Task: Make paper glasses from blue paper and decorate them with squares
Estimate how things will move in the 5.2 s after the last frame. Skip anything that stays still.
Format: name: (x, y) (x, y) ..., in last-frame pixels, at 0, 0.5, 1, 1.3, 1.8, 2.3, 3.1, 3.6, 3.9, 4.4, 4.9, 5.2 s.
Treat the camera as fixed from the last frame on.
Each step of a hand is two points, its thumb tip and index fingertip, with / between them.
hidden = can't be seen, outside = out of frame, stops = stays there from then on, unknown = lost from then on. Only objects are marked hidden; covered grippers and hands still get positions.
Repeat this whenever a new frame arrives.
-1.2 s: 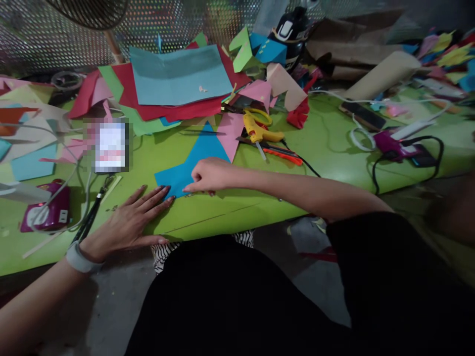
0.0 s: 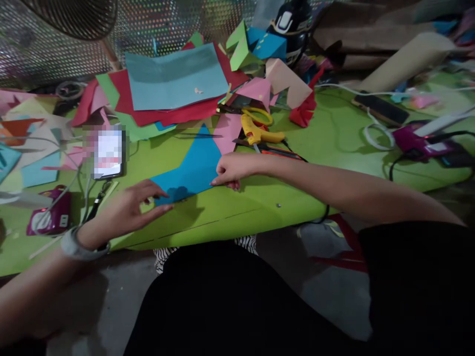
blue paper sheet folded into a triangle: (196, 168) (198, 161) (193, 167) (185, 164) (192, 159) stops
orange and black utility knife: (282, 155) (282, 155) (282, 155) (282, 155) (269, 149) (272, 150) (259, 154) (246, 154) (251, 171) (249, 174) (245, 177) (244, 180)
left hand: (170, 208)/(169, 199) (210, 193)/(191, 204) (151, 209)/(128, 224) (135, 186)/(131, 196) (182, 194)/(185, 171) (182, 194)/(185, 171) (184, 200)/(192, 176) (184, 203)/(193, 178) (185, 204)/(195, 181) stops
right hand: (208, 192)/(228, 185) (204, 192)/(226, 185) (204, 188)/(224, 186) (201, 177)/(218, 180) (274, 145)/(278, 150) (278, 155)/(276, 142) (260, 159)/(255, 149) (242, 154)/(243, 152) (243, 175)/(244, 166) (242, 179)/(241, 171) (238, 181)/(237, 172) (241, 185)/(239, 174)

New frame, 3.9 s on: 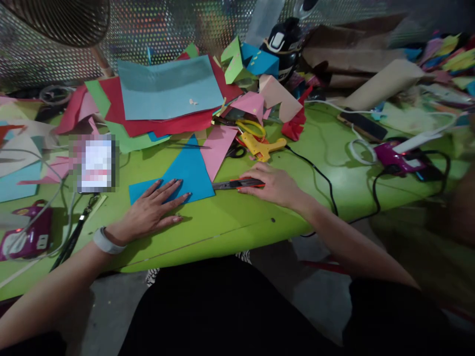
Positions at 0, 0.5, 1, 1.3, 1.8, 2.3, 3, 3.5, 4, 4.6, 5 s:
blue paper sheet folded into a triangle: (189, 174) (189, 174) (190, 173) (189, 173) (188, 174) (187, 177) (186, 183) stops
orange and black utility knife: (246, 184) (245, 188) (241, 192) (241, 195) (230, 198) (225, 201) (217, 204) (211, 209) (204, 212) (199, 212) (196, 214)
right hand: (239, 189)/(240, 179) (238, 193)/(236, 184) (234, 196)/(233, 186) (238, 201)/(235, 188) (230, 203)/(229, 192) (223, 206)/(223, 196) (215, 209)/(217, 201) (208, 214)/(209, 205) (203, 217)/(206, 209) (193, 218)/(198, 209) (191, 221)/(194, 211)

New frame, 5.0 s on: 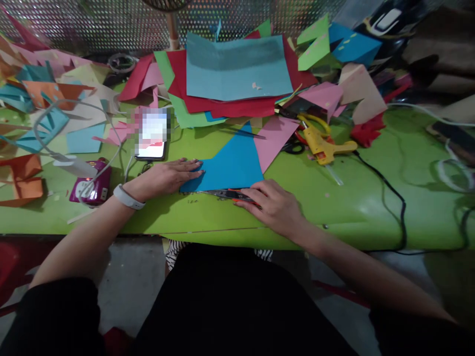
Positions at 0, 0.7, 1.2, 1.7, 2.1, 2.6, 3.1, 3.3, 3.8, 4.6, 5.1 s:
blue paper sheet folded into a triangle: (236, 164) (234, 166) (235, 165) (234, 162) (237, 159) (248, 148) (236, 167) (233, 166) (208, 174) (229, 168) (254, 153)
blue paper strip: hidden hidden hidden hidden hidden (284, 179) (338, 163) (357, 168) stops
orange and black utility knife: (242, 197) (228, 199) (212, 215) (313, 186) (319, 179) (341, 193) stops
left hand: (185, 179)/(204, 176) (184, 180)/(203, 176) (187, 181)/(204, 176) (198, 175)/(193, 167) (198, 164)/(193, 156) (233, 191)/(241, 138) (215, 195)/(227, 177) (199, 187)/(221, 178) (162, 160)/(165, 161) (213, 154)/(209, 129) (227, 144)/(222, 143)
right hand: (237, 202)/(240, 194) (226, 204)/(229, 196) (215, 218)/(218, 209) (323, 188)/(325, 184) (306, 178)/(302, 168) (346, 162)/(330, 163) (357, 140)/(354, 135) (283, 168)/(273, 154) (257, 165)/(249, 144) (280, 146)/(273, 147) (297, 142)/(297, 138)

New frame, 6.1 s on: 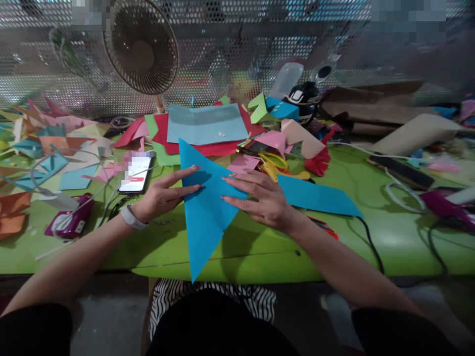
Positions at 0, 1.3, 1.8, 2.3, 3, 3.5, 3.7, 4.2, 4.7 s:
blue paper sheet folded into a triangle: (208, 203) (209, 202) (208, 200) (207, 200) (199, 200) stops
left hand: (187, 194)/(202, 190) (209, 229)/(210, 203) (199, 216)/(199, 193) (191, 206)/(180, 179) (180, 218)/(163, 209) (180, 219)/(190, 215) (181, 217)/(191, 216) (187, 207)/(186, 212) (183, 210)/(178, 212)
right hand: (240, 200)/(219, 202) (216, 216)/(205, 201) (207, 262)/(199, 222) (224, 246)/(212, 230) (240, 218)/(225, 215) (243, 217)/(230, 214) (239, 216)/(228, 212) (217, 208)/(221, 211) (216, 208)/(223, 212)

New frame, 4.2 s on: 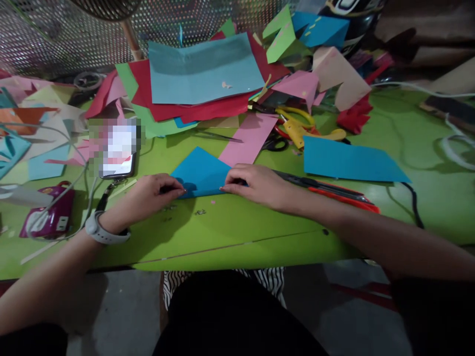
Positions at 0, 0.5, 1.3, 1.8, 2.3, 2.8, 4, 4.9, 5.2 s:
left hand: (185, 190)/(184, 195) (180, 195)/(174, 197) (158, 175)/(157, 164) (218, 231)/(210, 181) (215, 228)/(213, 183) (212, 223)/(217, 183) (213, 226)/(215, 184) (217, 231)/(215, 186) (215, 227)/(214, 184)
right hand: (222, 187)/(227, 190) (221, 187)/(230, 190) (220, 189)/(230, 191) (222, 186)/(231, 191) (228, 186)/(238, 191) (244, 184)/(262, 183) (212, 242)/(206, 188) (214, 237)/(210, 190) (213, 236)/(212, 189)

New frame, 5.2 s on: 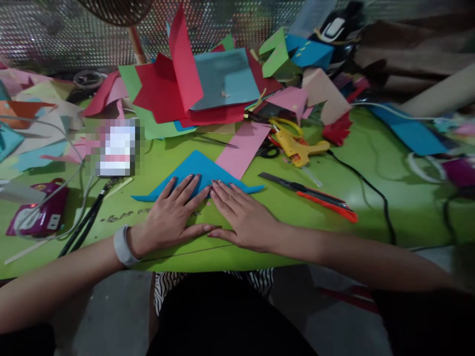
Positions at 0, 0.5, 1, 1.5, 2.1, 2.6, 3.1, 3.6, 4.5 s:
blue paper sheet folded into a triangle: (197, 177) (198, 173) (199, 173) (197, 179) (196, 182) (184, 188) (195, 182) (196, 182) (204, 176)
left hand: (211, 229)/(211, 187) (208, 225)/(213, 185) (207, 225)/(213, 185) (199, 233)/(199, 191) (164, 241)/(166, 198) (165, 242)/(166, 197) (165, 239)/(165, 197) (161, 235)/(167, 196) (219, 202)/(201, 205)
right hand: (208, 237)/(209, 192) (244, 230)/(242, 189) (238, 212)/(229, 183) (219, 241)/(210, 188) (245, 237)/(236, 191) (165, 177)/(171, 174) (227, 184)/(204, 158) (218, 193)/(230, 199) (216, 199)/(227, 201)

